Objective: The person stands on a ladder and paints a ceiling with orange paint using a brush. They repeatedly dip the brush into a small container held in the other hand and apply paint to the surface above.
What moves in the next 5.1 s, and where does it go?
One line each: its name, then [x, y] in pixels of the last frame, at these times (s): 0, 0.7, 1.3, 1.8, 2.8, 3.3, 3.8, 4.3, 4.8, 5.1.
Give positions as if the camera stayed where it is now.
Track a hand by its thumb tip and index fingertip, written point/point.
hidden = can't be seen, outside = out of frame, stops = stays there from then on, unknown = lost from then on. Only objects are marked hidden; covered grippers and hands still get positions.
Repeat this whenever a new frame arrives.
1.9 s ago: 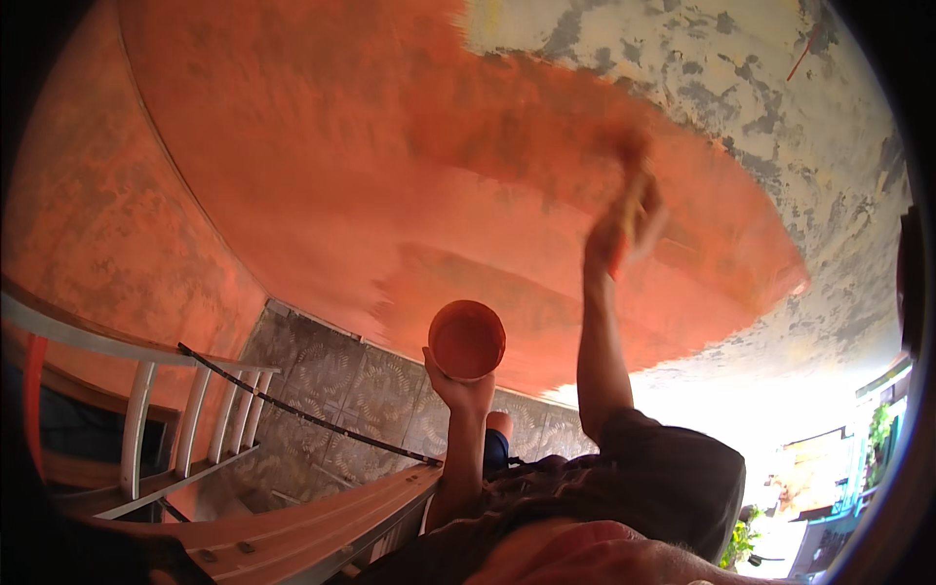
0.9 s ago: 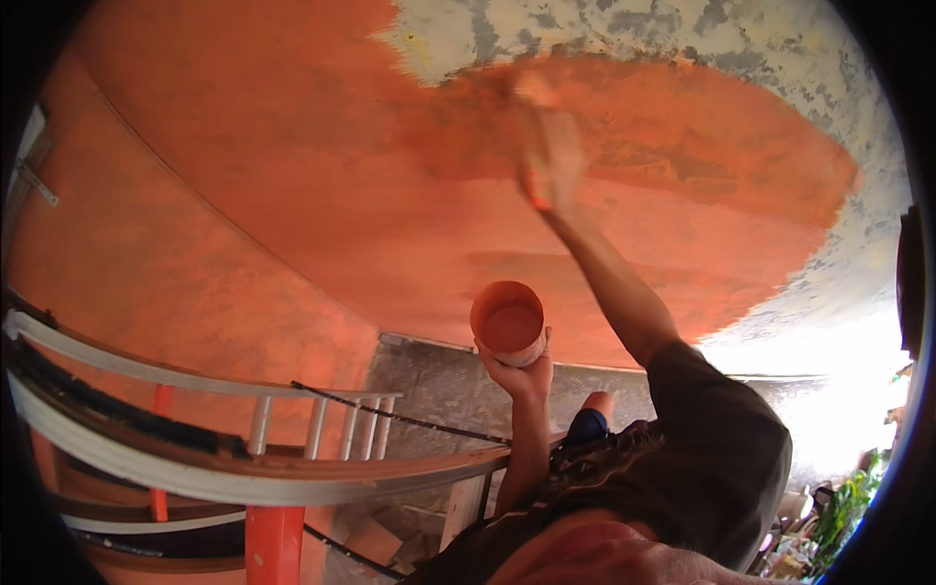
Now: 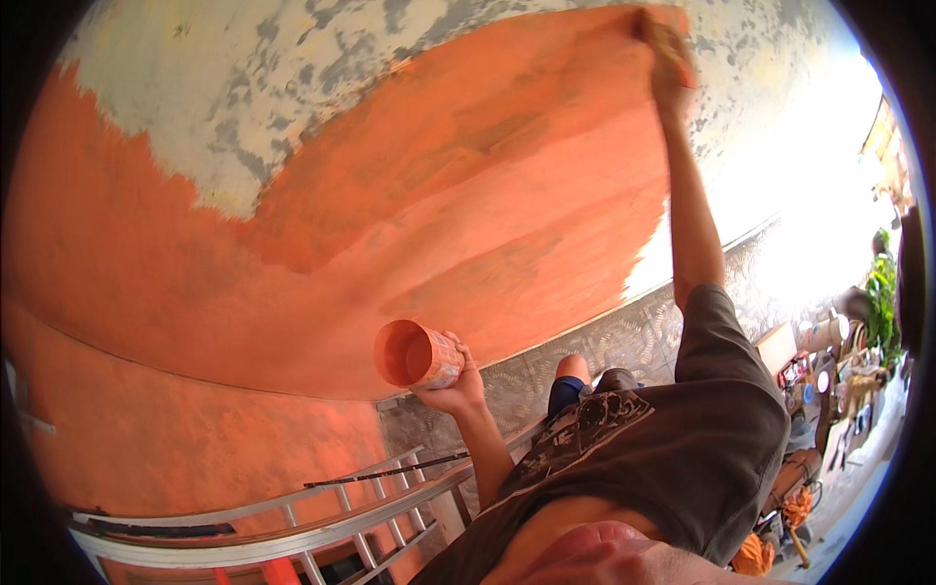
small paint container with label: [418, 355] [426, 362] [440, 347] [447, 341] [454, 370] [489, 291] [573, 304] [576, 317] [573, 327] [568, 328]
wooden paintbrush with orange-tipped handle: [665, 47] [717, 40] [691, 56] [633, 83] [481, 214] [618, 237] [653, 236] [632, 306] [603, 302] [596, 308]
left hand: [402, 374]/[415, 338] [414, 371]/[430, 333] [430, 357]/[448, 323] [440, 349]/[456, 316] [433, 386]/[451, 348] [456, 311]/[484, 281] [524, 308]/[559, 287] [535, 317]/[569, 298] [529, 321]/[559, 294] [525, 322]/[554, 295]
right hand: [648, 46]/[646, 27] [702, 14]/[699, 9] [684, 55]/[681, 46] [640, 87]/[632, 74] [476, 213]/[464, 197] [636, 226]/[625, 225] [675, 225]/[661, 221] [625, 293]/[628, 290] [592, 296]/[598, 288] [578, 316]/[590, 313]

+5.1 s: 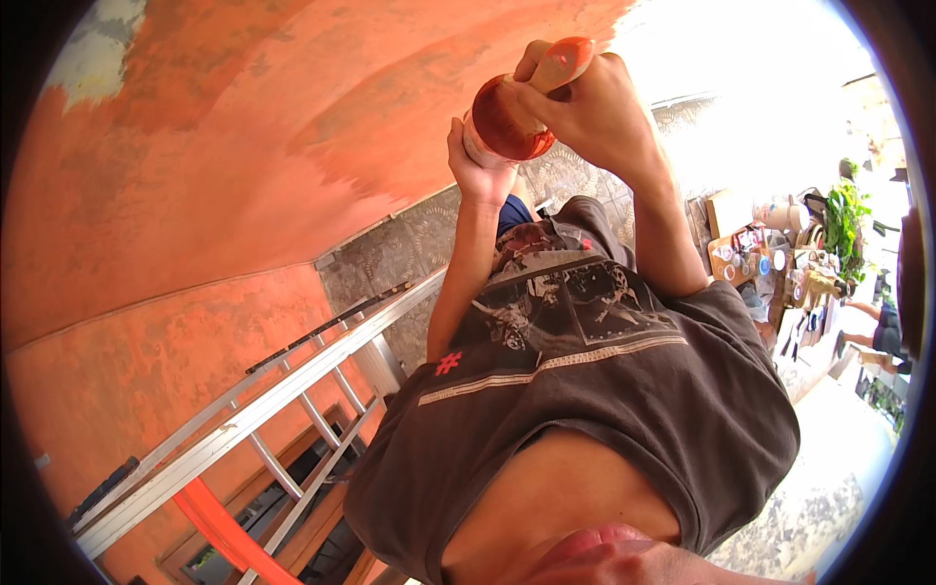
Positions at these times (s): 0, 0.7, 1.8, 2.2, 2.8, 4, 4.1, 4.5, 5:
small paint container with label: [506, 124] [502, 123] [493, 96] [493, 109] [491, 100] [453, 105] [434, 107] [368, 112] [343, 117]
wooden paintbrush with orange-tipped handle: [544, 82] [537, 82] [548, 63] [530, 57] [530, 59] [527, 9] outside outside [131, 4]
left hand: [450, 117]/[488, 86] [440, 119]/[482, 90] [431, 110]/[468, 84] [432, 108]/[468, 84] [433, 113]/[469, 90] [409, 125]/[441, 97] [391, 130]/[422, 100] [334, 140]/[359, 98] [316, 153]/[331, 115]
right hand: [519, 89]/[536, 89] [511, 94]/[529, 95] [517, 59]/[520, 52] [537, 34]/[532, 38] [507, 62]/[516, 59] outside outside outside unknown

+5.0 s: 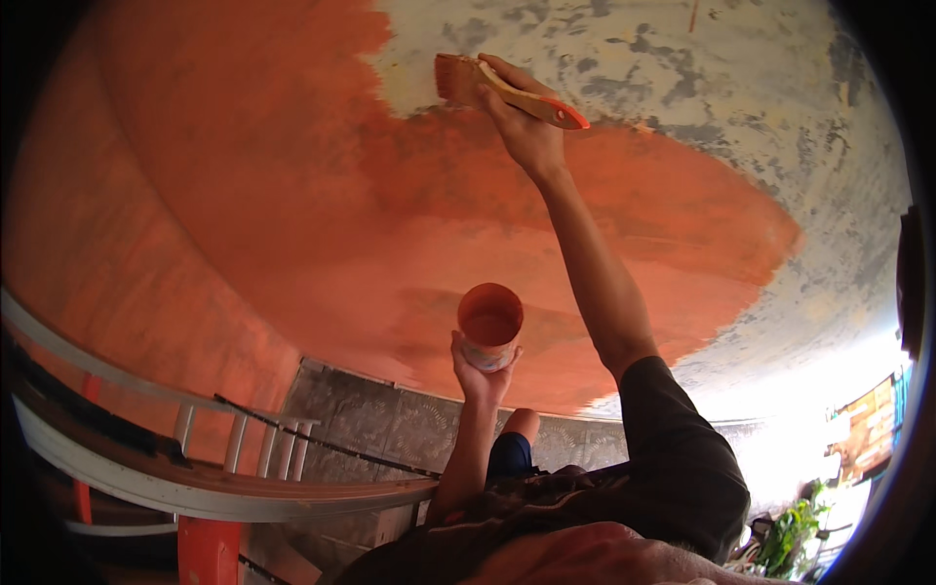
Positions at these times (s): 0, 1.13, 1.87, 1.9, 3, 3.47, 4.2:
small paint container with label: [490, 326] [477, 310] [516, 297] [519, 298] [531, 310] [542, 312] [474, 315]
wooden paintbrush with orange-tipped handle: [500, 89] [603, 126] [705, 194] [706, 192] [831, 261] [829, 250] [545, 120]
left hand: [453, 333]/[481, 315] [457, 315]/[484, 300] [494, 294]/[526, 285] [501, 293]/[532, 285] [512, 307]/[543, 300] [522, 307]/[554, 302] [460, 318]/[488, 303]
right hand: [485, 89]/[492, 61] [604, 136]/[611, 98] [708, 187]/[714, 157] [720, 193]/[727, 169] [828, 251]/[834, 241] [827, 247]/[830, 237] [565, 140]/[566, 112]

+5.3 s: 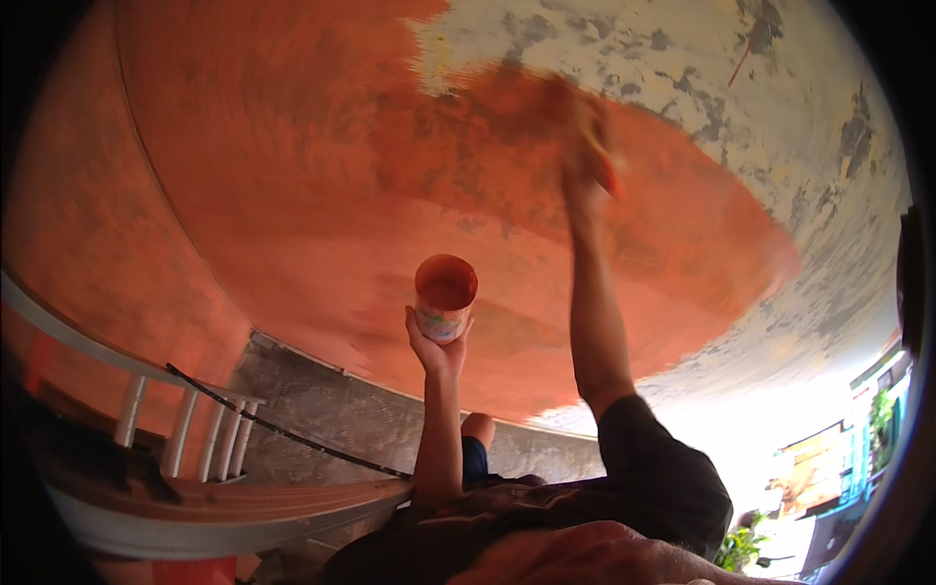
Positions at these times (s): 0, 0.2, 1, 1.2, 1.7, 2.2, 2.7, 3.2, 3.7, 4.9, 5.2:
small paint container with label: [445, 298] [456, 302] [441, 294] [449, 299] [448, 300] [442, 299] [433, 306] [443, 305] [445, 311] [472, 316] [454, 313]
wooden paintbrush with orange-tipped handle: [585, 136] [658, 188] [565, 138] [438, 111] [435, 103] [422, 105] [746, 257] [406, 87] [786, 276] [704, 178] [404, 66]
left hand: [405, 307]/[427, 291] [413, 310]/[436, 293] [400, 307]/[424, 288] [407, 309]/[431, 290] [402, 308]/[425, 292] [404, 308]/[427, 293] [407, 311]/[430, 295] [415, 311]/[437, 291] [424, 312]/[448, 298] [432, 321]/[456, 308] [416, 318]/[438, 302]
right hand: [568, 129]/[579, 101] [640, 157]/[652, 135] [543, 103]/[547, 90] [430, 97]/[431, 77] [427, 89]/[424, 72] [425, 104]/[428, 73] [744, 235]/[753, 225] [405, 104]/[419, 64] [780, 248]/[776, 238] [663, 145]/[689, 121] [407, 69]/[418, 24]

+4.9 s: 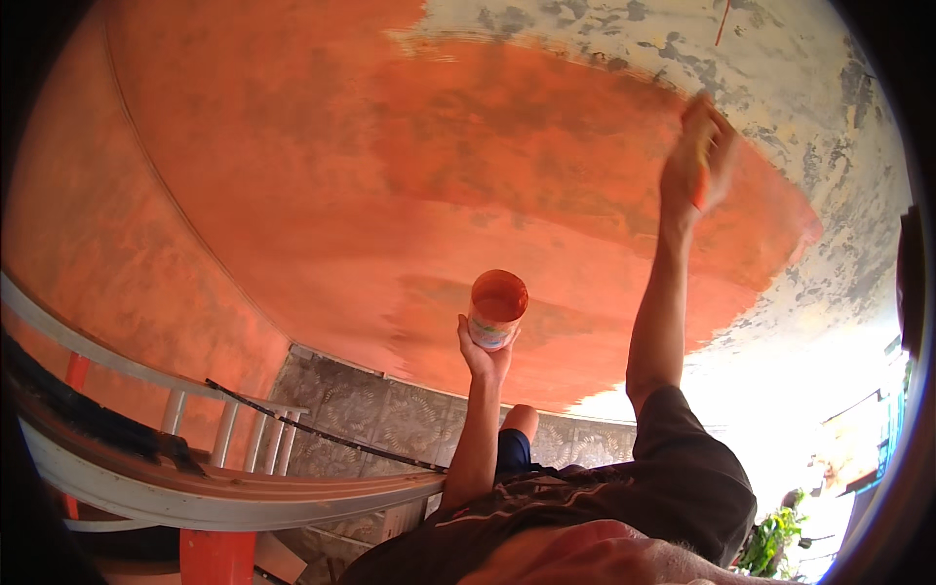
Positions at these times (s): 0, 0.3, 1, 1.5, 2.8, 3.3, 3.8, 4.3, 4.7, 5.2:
small paint container with label: [496, 309] [477, 307] [480, 309] [477, 306] [487, 300] [502, 319] [514, 314] [501, 329] [523, 329] [537, 350]
wooden paintbrush with orange-tipped handle: [702, 146] [396, 77] [431, 44] [423, 50] [443, 96] [746, 173] [717, 172] [836, 266] [744, 186] [801, 316]
left hand: [457, 316]/[480, 302] [441, 314]/[461, 298] [441, 316]/[465, 301] [436, 316]/[458, 298] [449, 309]/[469, 294] [470, 320]/[492, 309] [497, 315]/[525, 305] [483, 328]/[510, 316] [505, 330]/[533, 318] [518, 350]/[547, 336]
right hand: [657, 118]/[679, 90] [399, 79]/[401, 36] [418, 38]/[422, 28] [410, 44]/[411, 21] [443, 104]/[453, 65] [737, 161]/[746, 146] [721, 175]/[731, 146] [834, 241]/[838, 239] [743, 184]/[746, 163] [809, 313]/[812, 305]

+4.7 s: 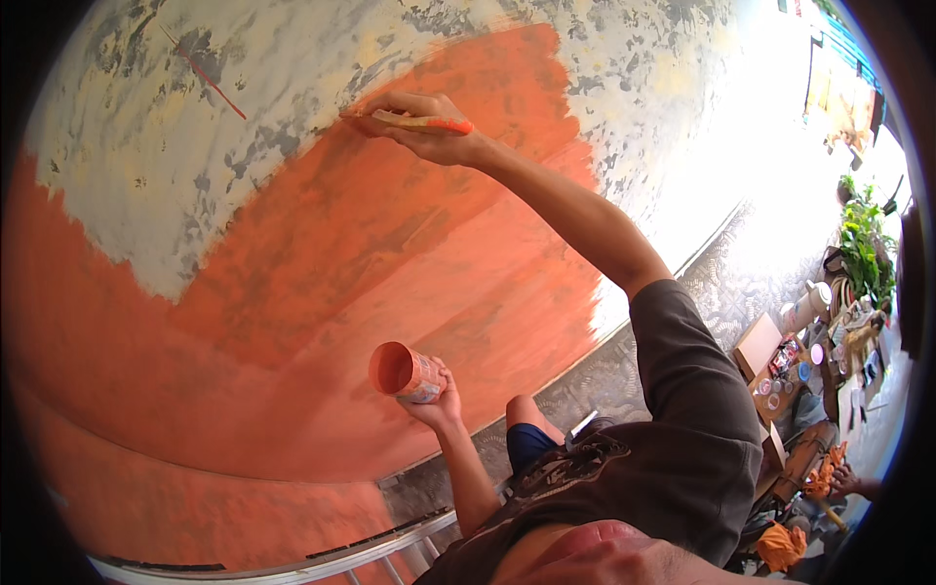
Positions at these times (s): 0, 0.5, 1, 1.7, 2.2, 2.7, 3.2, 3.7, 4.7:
small paint container with label: [407, 373] [428, 377] [454, 377] [473, 406] [470, 399] [478, 403] [471, 404] [470, 400] [465, 392]
wooden paintbrush with orange-tipped handle: [402, 121] [628, 102] [582, 333] [470, 372] [458, 387] [453, 388] [450, 397] [449, 404] [452, 382]
left hand: [393, 386]/[408, 359] [413, 391]/[428, 361] [431, 388]/[451, 365] [438, 417]/[454, 390] [433, 412]/[450, 384] stops
right hand: [400, 121]/[379, 110] [628, 91]/[629, 78] [587, 322]/[580, 324] [469, 351]/[472, 346] [443, 382]/[458, 371] [445, 398]/[461, 382] [441, 409]/[448, 389] [446, 411]/[445, 400] [442, 377]/[452, 372]

